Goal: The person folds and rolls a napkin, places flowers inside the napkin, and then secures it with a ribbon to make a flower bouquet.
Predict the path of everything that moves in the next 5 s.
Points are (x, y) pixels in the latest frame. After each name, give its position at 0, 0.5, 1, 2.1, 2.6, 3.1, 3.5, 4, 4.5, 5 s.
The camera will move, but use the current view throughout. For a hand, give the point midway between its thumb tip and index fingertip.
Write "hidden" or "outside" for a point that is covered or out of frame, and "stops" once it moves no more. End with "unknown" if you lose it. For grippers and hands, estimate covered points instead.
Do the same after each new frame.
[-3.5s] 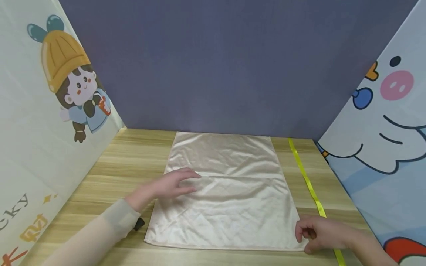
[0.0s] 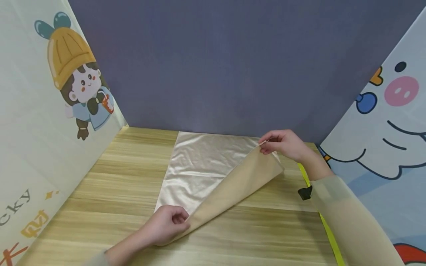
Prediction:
peach satin napkin: (218, 181) (214, 178) (210, 173) (196, 168) stops
left hand: (190, 228) (177, 228) (168, 221) (157, 212) (157, 214) (157, 215) (156, 213) (155, 215) (154, 215) (181, 156)
right hand: (263, 144) (253, 132) (238, 121) (200, 119) (191, 127) (202, 131) (226, 144) (231, 157) stops

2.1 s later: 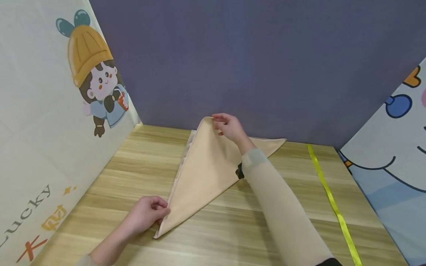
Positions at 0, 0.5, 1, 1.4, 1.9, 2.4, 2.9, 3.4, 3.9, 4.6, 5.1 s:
left hand: (170, 213) (169, 215) (170, 215) (169, 214) (167, 215) (167, 216) (194, 157) (201, 147) (203, 151) (190, 181) (192, 189)
right hand: (214, 119) (205, 127) (216, 131) (240, 146) (245, 159) (246, 159) (245, 159) (245, 160) (245, 159) (245, 160) (241, 160)

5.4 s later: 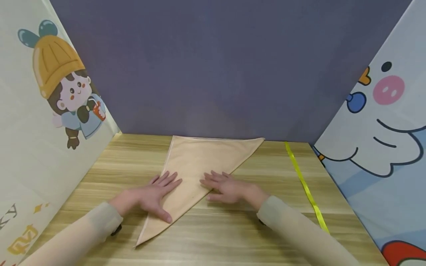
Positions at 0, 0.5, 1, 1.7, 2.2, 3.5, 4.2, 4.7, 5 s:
peach satin napkin: (192, 174) (192, 174) (192, 174) (192, 174) (192, 174) (192, 174) (192, 173) (197, 174) (201, 174)
right hand: (204, 189) (184, 212) (187, 213) (203, 196) (212, 185) (239, 157) (245, 153) (250, 154) (256, 154)

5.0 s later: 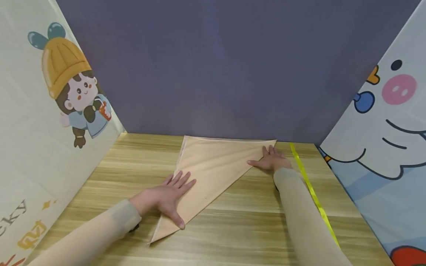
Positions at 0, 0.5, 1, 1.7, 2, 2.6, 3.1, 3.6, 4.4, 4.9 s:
left hand: (192, 204) (192, 203) (194, 199) (174, 182) (169, 191) (162, 220) (161, 228) (156, 237) (159, 237) (164, 223)
right hand: (259, 154) (260, 155) (260, 151) (232, 173) (217, 192) (185, 220) (171, 237) (170, 242) (171, 237) (172, 233)

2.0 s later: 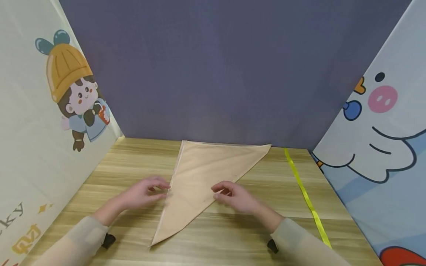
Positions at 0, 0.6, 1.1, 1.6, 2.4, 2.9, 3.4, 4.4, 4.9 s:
left hand: (168, 194) (160, 222) (159, 230) (154, 239) (157, 239) (162, 225) (163, 219) (163, 226) (163, 224)
right hand: (215, 195) (183, 222) (169, 238) (168, 244) (169, 239) (170, 235) stops

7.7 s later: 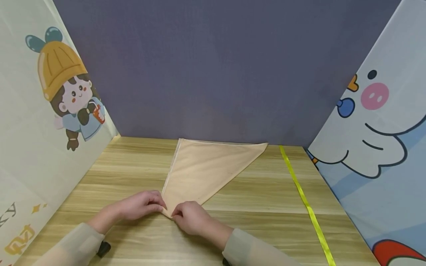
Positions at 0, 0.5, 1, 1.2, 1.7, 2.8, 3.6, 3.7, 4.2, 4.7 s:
left hand: (164, 212) (168, 208) (167, 210) (167, 208) (168, 205) (169, 207) (171, 199) (170, 198) (172, 198) (169, 202)
right hand: (173, 220) (176, 219) (175, 222) (177, 219) (180, 213) (178, 217) (183, 208) (183, 209) (183, 210) (182, 213)

